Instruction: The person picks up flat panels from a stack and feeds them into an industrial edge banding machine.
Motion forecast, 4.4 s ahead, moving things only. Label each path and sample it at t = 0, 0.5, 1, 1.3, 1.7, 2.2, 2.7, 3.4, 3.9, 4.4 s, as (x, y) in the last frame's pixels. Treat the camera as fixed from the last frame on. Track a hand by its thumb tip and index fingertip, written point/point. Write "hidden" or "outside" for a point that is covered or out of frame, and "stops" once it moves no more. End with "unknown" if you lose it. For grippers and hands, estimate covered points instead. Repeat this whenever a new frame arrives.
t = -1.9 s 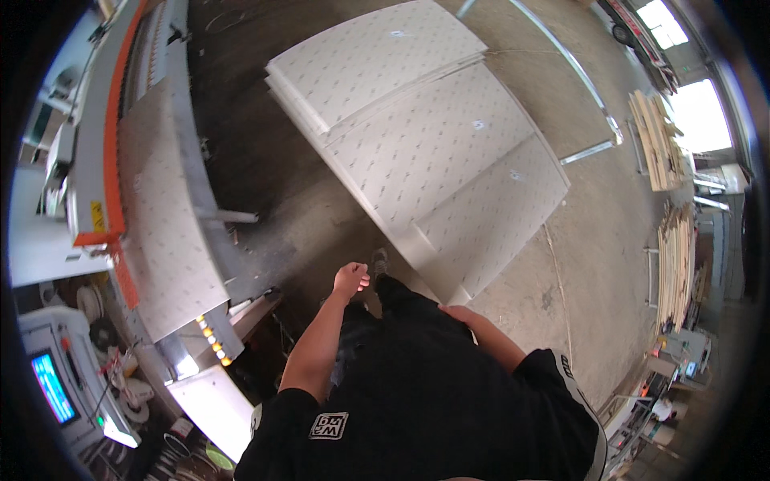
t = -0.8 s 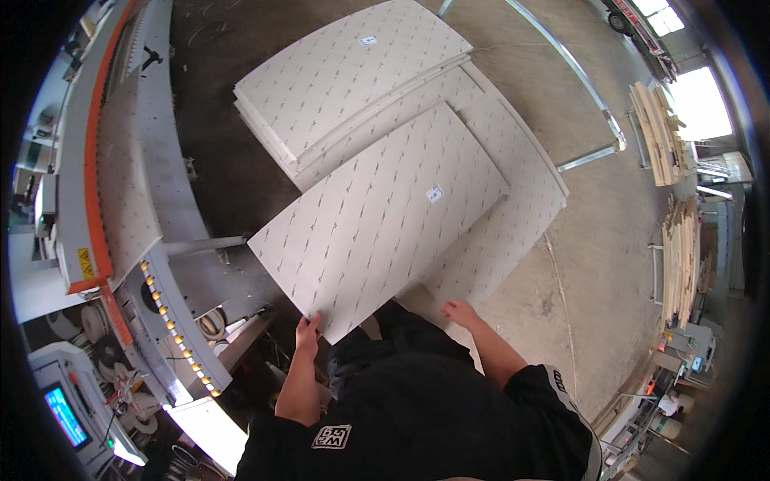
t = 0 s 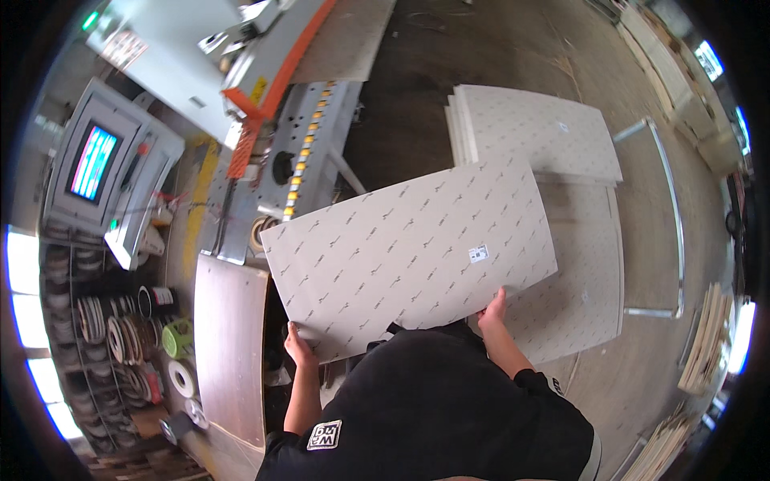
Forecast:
gray patterned rectangular panel: (411, 253) (280, 280) (274, 278) (249, 277) (244, 277) (235, 279) (270, 280) (233, 297) (234, 348) (240, 404)
left hand: (292, 323)/(303, 323) (273, 388)/(280, 382) (276, 402)/(281, 397) (276, 403)/(282, 398) (275, 405)/(281, 399) (275, 403)/(281, 398) (280, 401)/(287, 397) (285, 398)/(293, 392) (299, 386)/(306, 384) (341, 473)/(344, 470)
right hand: (502, 288)/(491, 287) (388, 251)/(387, 258) (384, 192)/(386, 193) (382, 174)/(388, 172) (388, 168)/(392, 168) (379, 168)/(387, 166) (372, 211)/(380, 222) (344, 232)/(358, 242) (334, 282)/(349, 289) (285, 437)/(286, 433)

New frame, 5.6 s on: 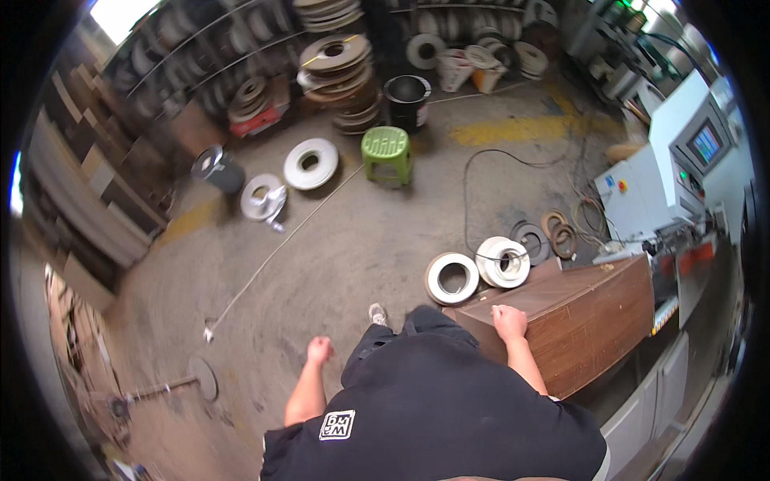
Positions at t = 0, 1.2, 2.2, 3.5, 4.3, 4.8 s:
left hand: (329, 339)/(330, 344) (440, 84)/(438, 85) (542, 59)/(538, 60) (626, 96)/(623, 96) (630, 107)/(628, 108) (620, 103)/(620, 105)
right hand: (495, 309)/(497, 315) (535, 146)/(534, 155) (608, 79)/(605, 82) (649, 94)/(647, 95) (609, 78)/(606, 77) (587, 74)/(584, 73)

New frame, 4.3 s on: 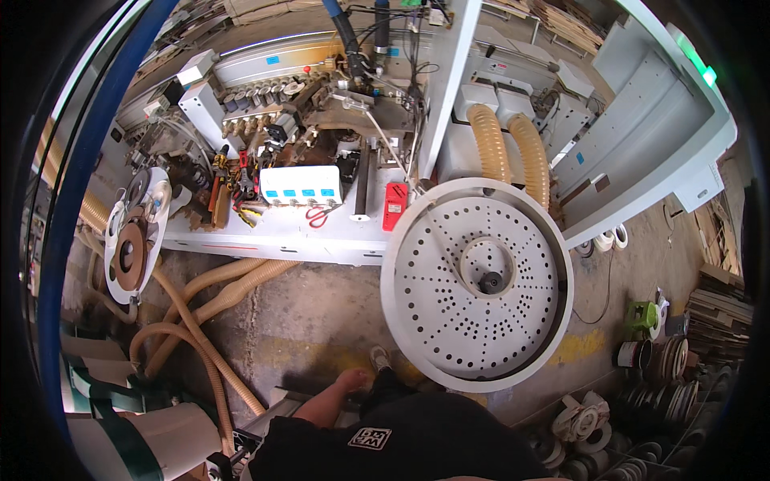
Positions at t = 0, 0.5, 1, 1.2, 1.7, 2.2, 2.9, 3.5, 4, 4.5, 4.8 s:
left hand: (367, 378)/(366, 378) (402, 389)/(397, 386) (496, 371)/(490, 369) (516, 352)/(510, 353) (618, 278)/(616, 280) (625, 271)/(622, 273) (659, 178)/(658, 180) (651, 173)/(652, 179) (638, 135)/(635, 137) (613, 139)/(612, 140) (585, 120)/(585, 122)
right hand: (502, 416)/(497, 421) (539, 410)/(534, 414) (579, 380)/(573, 381) (584, 389)/(579, 392) (600, 396)/(594, 399) (653, 326)/(651, 327) (667, 263)/(666, 266) (662, 181)/(662, 183) (637, 148)/(637, 150) (607, 109)/(607, 112) (588, 96)/(588, 99)

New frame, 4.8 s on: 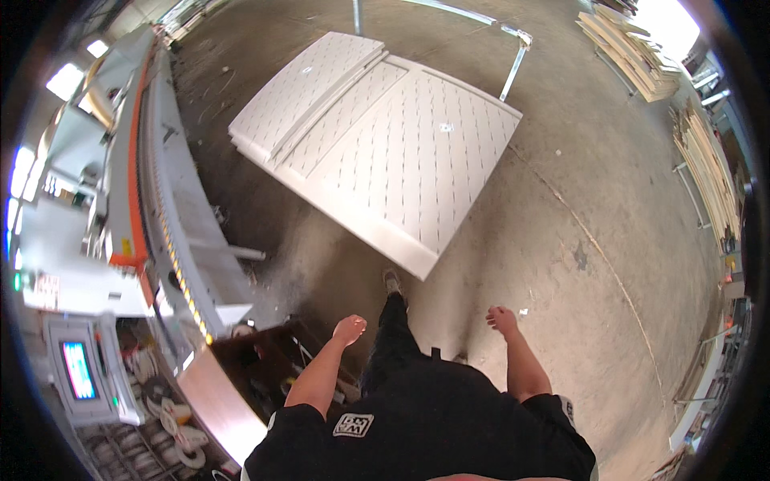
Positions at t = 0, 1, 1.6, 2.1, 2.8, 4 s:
wide gray patterned panel: (421, 162) (411, 154) (344, 223) (241, 292) (214, 339) (205, 331)
left hand: (357, 324)/(359, 326) (359, 233)/(358, 236) (284, 311)/(297, 317) (280, 401)/(290, 393) (331, 419)/(341, 409) (330, 406)/(336, 398)
right hand: (487, 306)/(484, 311) (456, 262)/(446, 277) (467, 227)/(454, 230) (350, 194)/(338, 202) (240, 217)/(250, 216) (222, 198)/(226, 193)

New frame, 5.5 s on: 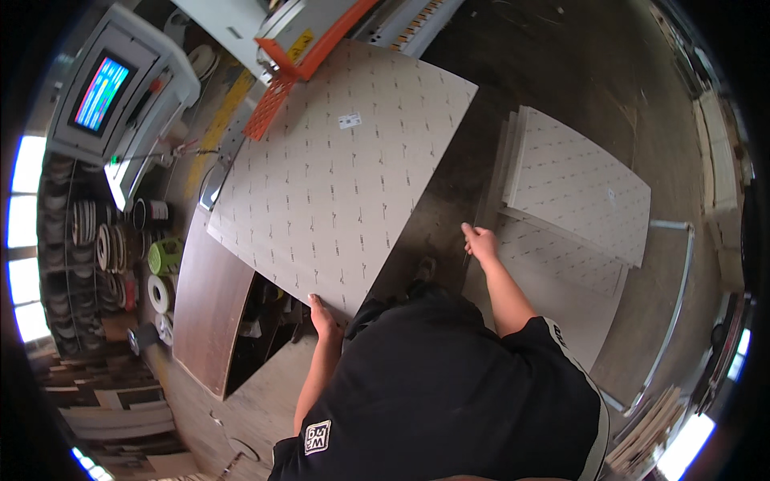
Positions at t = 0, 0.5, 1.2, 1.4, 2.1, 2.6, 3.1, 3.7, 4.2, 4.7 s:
wide gray patterned panel: (334, 168) (338, 171) (623, 199) stops
gray patterned rectangular panel: (581, 184) (579, 228) (568, 301) (556, 321) (536, 353) (555, 354) (529, 319) (499, 305) (496, 301) (490, 299)
left hand: (312, 294)/(324, 290) (315, 299)/(325, 305) (333, 367)/(333, 369) (374, 347)/(375, 350) (389, 345)/(392, 343) (390, 376)/(395, 378) (404, 394)/(405, 388) (397, 387)/(393, 381) stops
right hand: (465, 228)/(467, 238) (496, 239)/(497, 246) (488, 308)/(480, 310) (467, 333)/(461, 331) (535, 377)/(524, 368) (562, 350)/(553, 336) (544, 283)/(531, 281) (533, 236)/(536, 231) (542, 223)/(541, 224) (515, 271)/(511, 277)

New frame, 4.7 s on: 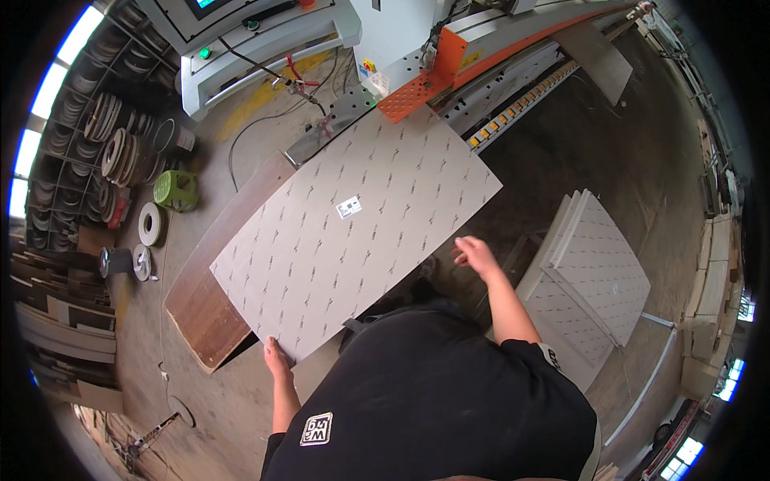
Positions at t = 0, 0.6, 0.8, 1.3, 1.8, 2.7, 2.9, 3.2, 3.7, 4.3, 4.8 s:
gray patterned rectangular panel: (354, 226) (338, 241) (333, 245) (303, 278) (345, 302) (485, 171) stops
gray patterned rectangular panel: (604, 265) (604, 265) (604, 265) (604, 265) (604, 265) (558, 387) (536, 386) (508, 392) (436, 401) (296, 360) (233, 346)
left hand: (269, 339)/(275, 336) (274, 334)/(282, 334) (276, 332)/(284, 330) (280, 326)/(291, 321) (290, 339)/(296, 342) (435, 349)/(429, 352) (434, 344)/(430, 347) (402, 344)/(400, 346) (319, 345)/(325, 349) (234, 361)/(246, 361) (220, 372)/(227, 370)
right hand: (459, 237)/(456, 248) (431, 245)/(435, 260) (433, 244)/(436, 259) (404, 361)/(405, 362) (457, 385)/(449, 385) (458, 373)/(452, 371) (439, 383)/(430, 379) (487, 410)/(476, 401) (483, 432)/(483, 417) (432, 387)/(429, 367) (337, 346)/(345, 353)

